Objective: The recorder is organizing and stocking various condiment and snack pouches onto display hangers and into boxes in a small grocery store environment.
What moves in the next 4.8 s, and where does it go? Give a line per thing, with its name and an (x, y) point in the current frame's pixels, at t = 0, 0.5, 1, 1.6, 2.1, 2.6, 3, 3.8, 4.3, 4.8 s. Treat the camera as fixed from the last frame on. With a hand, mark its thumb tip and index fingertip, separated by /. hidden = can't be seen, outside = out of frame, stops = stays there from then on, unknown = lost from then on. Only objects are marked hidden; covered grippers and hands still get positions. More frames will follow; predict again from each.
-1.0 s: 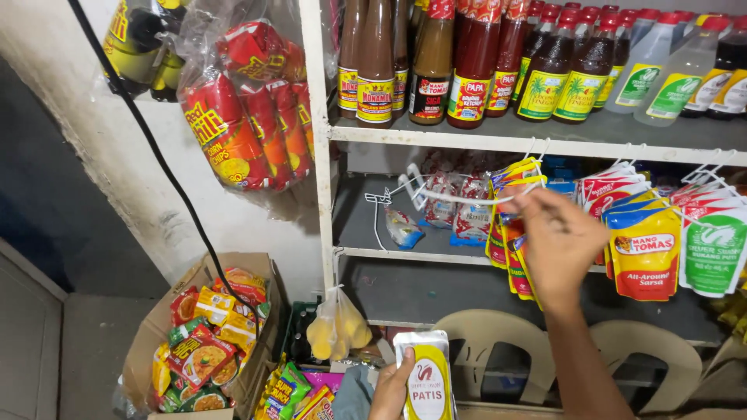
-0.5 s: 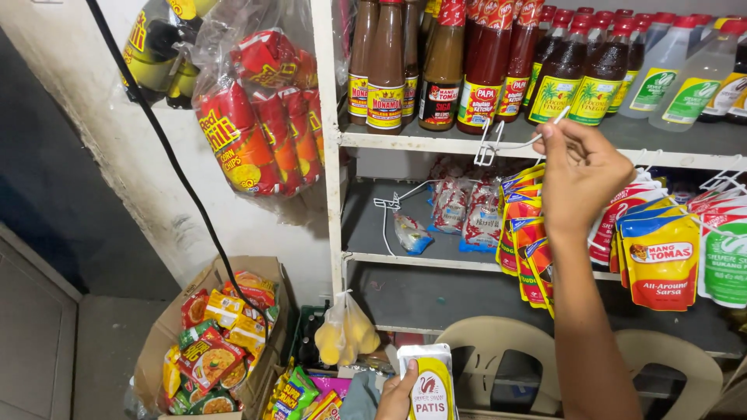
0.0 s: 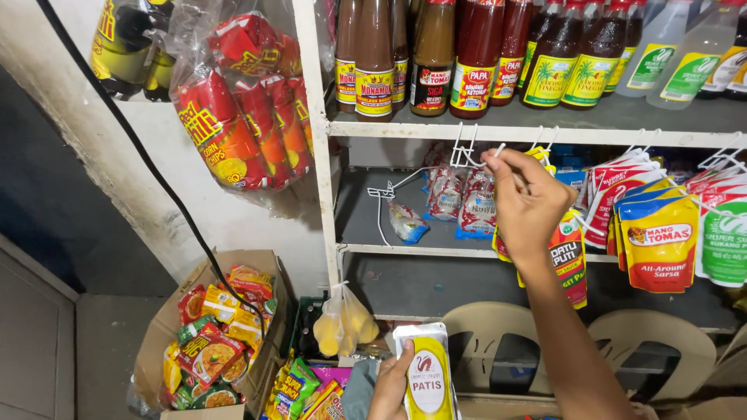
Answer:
white wire display hook: (469, 157) (487, 159) (514, 165) (499, 158) (490, 161) stops
yellow and silver patis pouch: (425, 376) (451, 355) (545, 351) (540, 377) (551, 377) (551, 358) (578, 336) (544, 284) (504, 227) (491, 201)
left hand: (409, 343)/(427, 352) (426, 312)/(445, 324) (478, 299)/(500, 314) (464, 322)/(483, 332) (476, 327)/(491, 334) (474, 310)/(491, 314) (492, 291)/(497, 286) (470, 247)/(484, 251) (437, 251)/(440, 240) (458, 261)/(456, 244)
right hand: (496, 158)/(497, 152) (508, 185)/(510, 173) (524, 189)/(525, 165) (497, 158)/(505, 147) (504, 213)/(510, 200) (506, 319)/(504, 314) (530, 272)/(505, 282) (512, 215)/(508, 248) (500, 185)/(493, 209) (488, 159)/(478, 176)

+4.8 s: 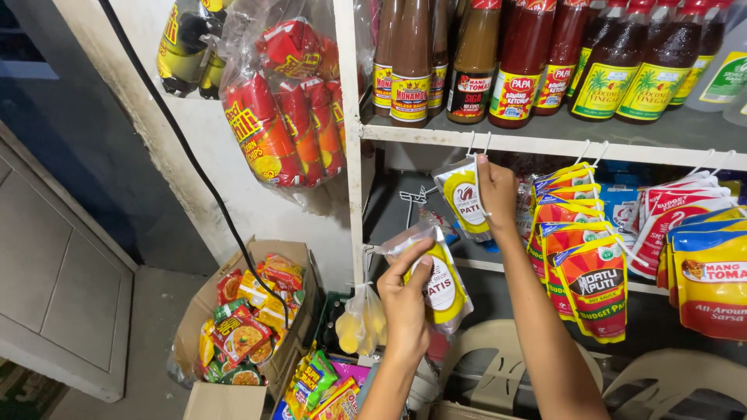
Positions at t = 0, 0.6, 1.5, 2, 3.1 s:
yellow and silver patis pouch: (467, 199) (482, 189) (482, 189) (482, 189) hidden
yellow and silver patis pouch: (433, 278) (463, 293) (477, 280) (475, 215) (450, 194)
left hand: (428, 259)/(429, 242) (470, 279)/(451, 240) (482, 258)/(465, 217) (474, 245)/(457, 204) (463, 391)/(464, 367)
right hand: (482, 156)/(474, 174) (492, 238)/(484, 240) (495, 210)/(487, 226) (497, 177)/(495, 193) (486, 405)/(482, 398)

